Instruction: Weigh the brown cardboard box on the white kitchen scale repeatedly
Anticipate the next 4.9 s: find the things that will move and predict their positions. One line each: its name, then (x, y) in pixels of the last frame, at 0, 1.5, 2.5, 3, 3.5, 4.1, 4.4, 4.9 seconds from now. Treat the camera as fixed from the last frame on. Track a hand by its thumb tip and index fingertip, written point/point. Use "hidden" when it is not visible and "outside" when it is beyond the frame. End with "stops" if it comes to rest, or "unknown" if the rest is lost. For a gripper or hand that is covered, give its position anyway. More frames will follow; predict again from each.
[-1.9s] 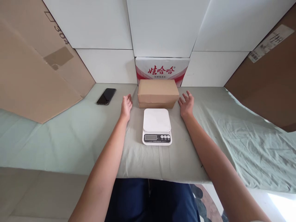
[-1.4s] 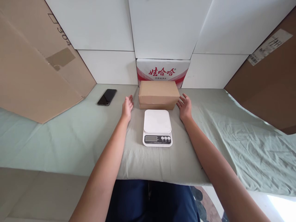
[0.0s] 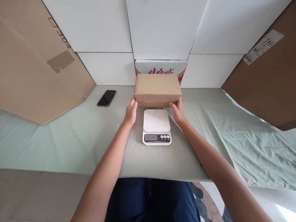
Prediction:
small brown cardboard box: (158, 90) (159, 110) (159, 111) (159, 111) (159, 111) (159, 110) (161, 106) (155, 95)
left hand: (136, 100)/(139, 94) (129, 130)/(134, 116) (117, 127)/(122, 112) (118, 127)/(125, 112) (118, 128)/(127, 112) (126, 128)/(133, 116) (129, 121)/(135, 111) (135, 101)/(139, 97)
right hand: (170, 103)/(173, 91) (175, 126)/(182, 110) (188, 118)/(188, 109) (188, 118)/(187, 109) (188, 117)/(186, 110) (187, 119)/(183, 111) (180, 118)/(181, 107) (168, 102)/(168, 95)

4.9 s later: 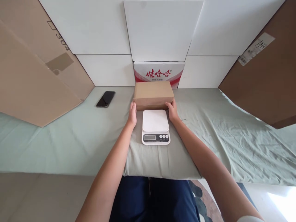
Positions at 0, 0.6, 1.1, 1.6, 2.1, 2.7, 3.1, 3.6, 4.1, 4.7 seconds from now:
small brown cardboard box: (154, 96) (154, 96) (154, 96) (154, 96) (154, 96) (153, 93) (158, 104) (157, 111) stops
left hand: (134, 102)/(138, 98) (116, 100)/(123, 97) (122, 101)/(128, 97) (122, 101)/(128, 98) (127, 101)/(133, 98) (131, 102)/(136, 96) (132, 125)/(136, 110) (128, 132)/(134, 116) (129, 132)/(132, 116) (121, 130)/(126, 114)
right hand: (166, 103)/(166, 96) (180, 101)/(181, 97) (179, 101)/(179, 97) (179, 101)/(177, 98) (174, 102)/(172, 98) (166, 105)/(168, 93) (172, 122)/(178, 109) (172, 128)/(178, 114) (172, 128)/(179, 113) (187, 120)/(189, 113)

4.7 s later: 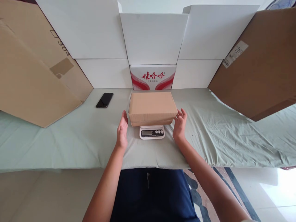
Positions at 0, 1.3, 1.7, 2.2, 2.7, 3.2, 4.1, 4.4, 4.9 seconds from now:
small brown cardboard box: (153, 109) (153, 109) (153, 109) (152, 95) stops
left hand: (121, 125)/(125, 112) (129, 124)/(128, 113) (133, 126)/(130, 113) (140, 103)/(141, 97) (137, 102)/(138, 97) (130, 100)/(131, 97) (128, 100)/(129, 97) (129, 101)/(130, 98) (131, 101)/(132, 98)
right hand: (179, 116)/(181, 109) (176, 116)/(175, 111) (169, 119)/(169, 111) (164, 101)/(167, 94) (163, 103)/(165, 96) (165, 102)/(165, 97) stops

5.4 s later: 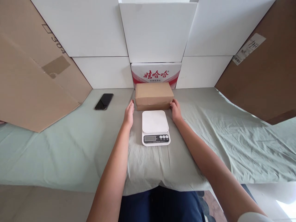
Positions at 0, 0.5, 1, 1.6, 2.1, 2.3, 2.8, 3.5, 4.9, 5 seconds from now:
small brown cardboard box: (154, 96) (154, 96) (154, 96) (154, 96) (154, 96) (154, 96) (154, 96) (154, 96) (159, 111) (158, 112)
left hand: (132, 103)/(133, 99) (133, 103)/(135, 99) (134, 103)/(136, 98) (135, 102)/(137, 98) (136, 103)/(137, 99) (136, 103)/(137, 98) (136, 103)/(137, 98) (136, 103)/(138, 99) (133, 137)/(131, 123) (133, 136)/(131, 122)
right hand: (171, 103)/(169, 99) (171, 103)/(169, 100) (171, 103)/(169, 100) (171, 103)/(169, 100) (170, 103)/(168, 100) (171, 103)/(169, 100) (170, 103)/(169, 98) (169, 103)/(169, 98) (175, 130)/(185, 114) (173, 129)/(183, 114)

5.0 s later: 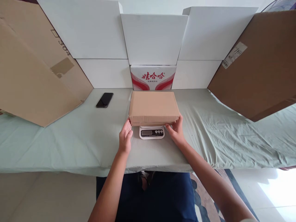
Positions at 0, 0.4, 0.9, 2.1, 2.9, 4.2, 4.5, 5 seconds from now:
left hand: (132, 129)/(130, 117) (131, 127)/(130, 117) (130, 127)/(130, 116) (125, 126)/(126, 116) (126, 126)/(127, 116) stops
right hand: (167, 124)/(175, 111) (166, 124)/(174, 111) (166, 124)/(173, 111) (174, 121)/(180, 110) (173, 121)/(177, 111) stops

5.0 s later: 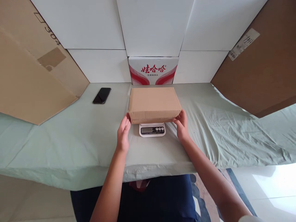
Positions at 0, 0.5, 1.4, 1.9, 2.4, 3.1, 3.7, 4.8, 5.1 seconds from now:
small brown cardboard box: (154, 106) (154, 106) (154, 106) (154, 105) (152, 90) (151, 90) (151, 90) (153, 104) (153, 105)
left hand: (127, 124)/(127, 113) (127, 124)/(128, 113) (129, 124)/(128, 113) (132, 124)/(131, 112) (135, 96)/(137, 95) (113, 95)/(115, 92) (121, 94)/(124, 90) (129, 130)/(128, 116) (129, 128)/(128, 115)
right hand: (173, 119)/(176, 108) (174, 119)/(176, 108) (174, 118)/(174, 110) (170, 118)/(172, 106) (163, 97)/(170, 84) (176, 95)/(185, 87) (170, 94)/(170, 89) (169, 120)/(173, 106) (167, 119)/(171, 106)

